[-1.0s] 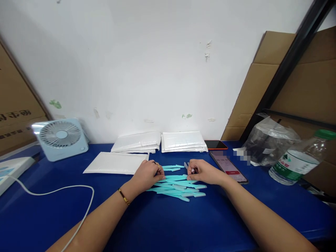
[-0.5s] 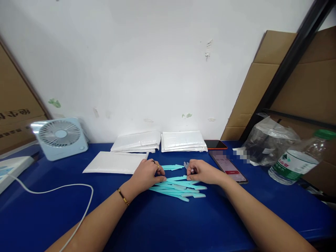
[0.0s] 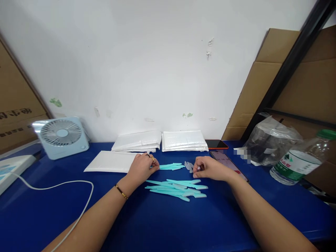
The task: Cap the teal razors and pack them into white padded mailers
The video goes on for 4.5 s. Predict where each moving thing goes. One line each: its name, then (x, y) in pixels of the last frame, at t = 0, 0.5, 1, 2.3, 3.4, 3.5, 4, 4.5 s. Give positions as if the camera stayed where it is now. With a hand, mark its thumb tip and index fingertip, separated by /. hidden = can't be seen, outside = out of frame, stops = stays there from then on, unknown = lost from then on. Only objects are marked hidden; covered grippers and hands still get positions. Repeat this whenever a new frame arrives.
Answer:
teal razor: hidden hidden hidden (170, 194) (170, 194) (170, 194) (169, 178) (168, 178)
left hand: (159, 168)/(158, 169) (159, 168)/(157, 170) (169, 178)/(165, 178) (171, 184)/(167, 184) (164, 171)/(161, 171) (167, 176)/(163, 174) (166, 179)/(163, 178) (170, 188)/(168, 187)
right hand: (194, 175)/(195, 173) (193, 167)/(194, 168) (192, 181)/(193, 179) (182, 183)/(183, 182) (195, 169)/(197, 170) (194, 172)/(195, 172) (190, 177)/(192, 176) (196, 192)/(197, 188)

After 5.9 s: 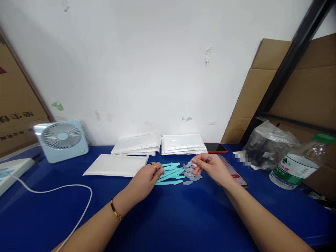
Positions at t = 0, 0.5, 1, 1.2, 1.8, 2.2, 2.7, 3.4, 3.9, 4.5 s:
teal razor: (167, 169) (169, 172) (171, 196) stops
teal razor: (165, 183) (165, 183) (165, 183) (167, 183) (170, 184) (173, 188) (174, 187) (174, 196) stops
teal razor: hidden hidden hidden hidden hidden hidden (174, 181) (175, 191) (176, 188) (177, 184)
clear razor cap: (191, 165) (184, 167) hidden hidden hidden hidden hidden hidden hidden hidden
clear razor cap: hidden hidden hidden hidden hidden hidden (193, 180) (188, 191) (187, 188) hidden
left hand: (163, 169)/(161, 177) (165, 170)/(163, 177) (171, 192)/(169, 191) (166, 187)/(168, 183) (167, 185)/(168, 189) (170, 189)/(175, 189) (172, 193)/(175, 185) (174, 200)/(177, 192) unknown
right hand: (193, 160)/(191, 163) (188, 162)/(187, 167) (188, 178)/(187, 179) (191, 183)/(190, 184) (190, 184)/(189, 185) (189, 183)/(187, 185) (199, 180)/(197, 182) (193, 191)/(192, 191) (194, 186)/(193, 186) (204, 180)/(203, 180)

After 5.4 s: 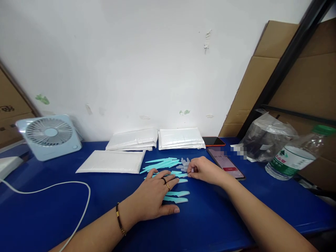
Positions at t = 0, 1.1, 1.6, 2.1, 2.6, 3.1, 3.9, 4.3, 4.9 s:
teal razor: (175, 176) (176, 178) (173, 183) (173, 183) (173, 183) (173, 183) (173, 183) (173, 183) hidden
teal razor: (173, 172) (177, 174) (175, 176) (170, 179) (170, 179) (170, 179) (170, 179) hidden hidden
teal razor: hidden hidden hidden hidden (161, 163) (161, 161) (164, 160) (171, 178) (172, 178)
clear razor cap: hidden hidden hidden (187, 164) (188, 163) (187, 159) (183, 162) (182, 175) hidden
left hand: (181, 212)/(183, 181) (176, 207)/(179, 174) (177, 217)/(181, 178) (166, 178)/(168, 164) (155, 166)/(155, 167) (153, 162)/(153, 165) (157, 164)/(156, 169) (164, 176)/(163, 180) (168, 181)/(169, 172)
right hand: (190, 175)/(189, 175) (190, 174)/(191, 174) (186, 177)/(188, 176) (190, 163)/(188, 162) (190, 163)/(190, 164) (189, 159)/(189, 161) (187, 164)/(187, 164) (185, 177)/(185, 176) (183, 167)/(184, 168)

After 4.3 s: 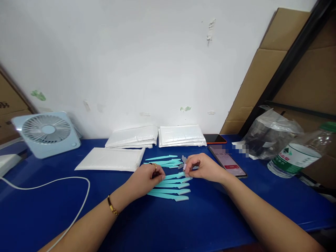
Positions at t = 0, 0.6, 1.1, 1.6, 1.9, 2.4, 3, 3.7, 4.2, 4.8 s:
teal razor: (167, 196) (167, 196) (167, 196) (167, 196) (167, 196) (167, 196) (167, 196) (167, 196) (176, 209) (168, 208)
teal razor: hidden (168, 165) (174, 170) (172, 171) (175, 173) (175, 173) (175, 173) hidden hidden hidden
teal razor: hidden hidden hidden hidden hidden hidden (167, 161) (172, 164) (178, 173) (176, 170)
clear razor cap: hidden (180, 165) (183, 171) hidden hidden hidden hidden hidden hidden hidden
clear razor cap: hidden hidden hidden (192, 159) (190, 167) (186, 169) (183, 170) hidden hidden hidden
clear razor cap: hidden hidden hidden hidden hidden hidden hidden (194, 164) (182, 170) (186, 170)
left hand: (164, 174)/(163, 177) (168, 179)/(169, 169) (173, 188)/(178, 177) (173, 187)/(176, 168) (173, 190)/(176, 169) (174, 198)/(178, 172) (175, 204)/(180, 175) (174, 190)/(176, 167) (181, 209)/(185, 176) (178, 209)/(181, 172)
right hand: (186, 175)/(186, 174) (183, 165)/(184, 166) (184, 171)/(186, 171) (195, 161)/(194, 162) (194, 168)/(192, 169) (190, 167)/(189, 169) (187, 169)/(187, 171) (197, 165)/(195, 165) (187, 171)/(185, 171) (192, 171)/(191, 172)

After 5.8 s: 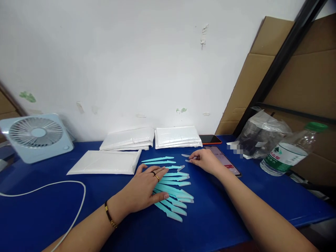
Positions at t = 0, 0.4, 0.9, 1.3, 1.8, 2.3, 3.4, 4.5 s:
teal razor: (160, 162) (164, 163) (168, 163) (170, 166) (170, 165) (168, 167) stops
teal razor: hidden (160, 160) (160, 160) (160, 160) (167, 163) stops
clear razor cap: (188, 160) (188, 173) (180, 162) (177, 164) hidden hidden hidden hidden
clear razor cap: hidden hidden hidden hidden (188, 159) (189, 160) (177, 161) hidden
clear razor cap: (181, 168) (181, 168) (181, 168) (181, 168) (181, 168) (181, 168) (181, 168) (191, 159)
left hand: (169, 196)/(171, 170) (167, 188)/(166, 164) (170, 189)/(169, 164) (173, 194)/(173, 166) (171, 189)/(171, 165) (171, 189)/(170, 164) (169, 182)/(169, 160) (165, 179)/(164, 159)
right hand: (191, 161)/(190, 161) (192, 172)/(190, 172) (186, 163)/(186, 164) (183, 163)/(182, 164) (189, 155)/(191, 159) (191, 158)/(188, 159) (179, 164)/(177, 164) (193, 160)/(192, 158)

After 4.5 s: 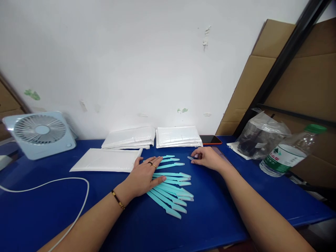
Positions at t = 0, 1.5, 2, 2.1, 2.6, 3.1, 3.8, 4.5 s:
bunch of teal razors: hidden (170, 187) (174, 186) (174, 186) (170, 171) (170, 184) (167, 176) (185, 207)
left hand: (165, 177)/(164, 158) (165, 207)/(169, 163) (168, 192)/(168, 187) (168, 192)/(169, 186) (178, 169)/(176, 170) (170, 181)/(171, 177) (159, 177)/(159, 176) (172, 187)/(170, 188)
right hand: (193, 159)/(192, 158) (179, 185)/(174, 158) (181, 194)/(176, 185) (181, 192)/(175, 184) (153, 148)/(160, 148) (170, 200)/(171, 197) (176, 184)/(171, 179) (177, 229)/(178, 223)

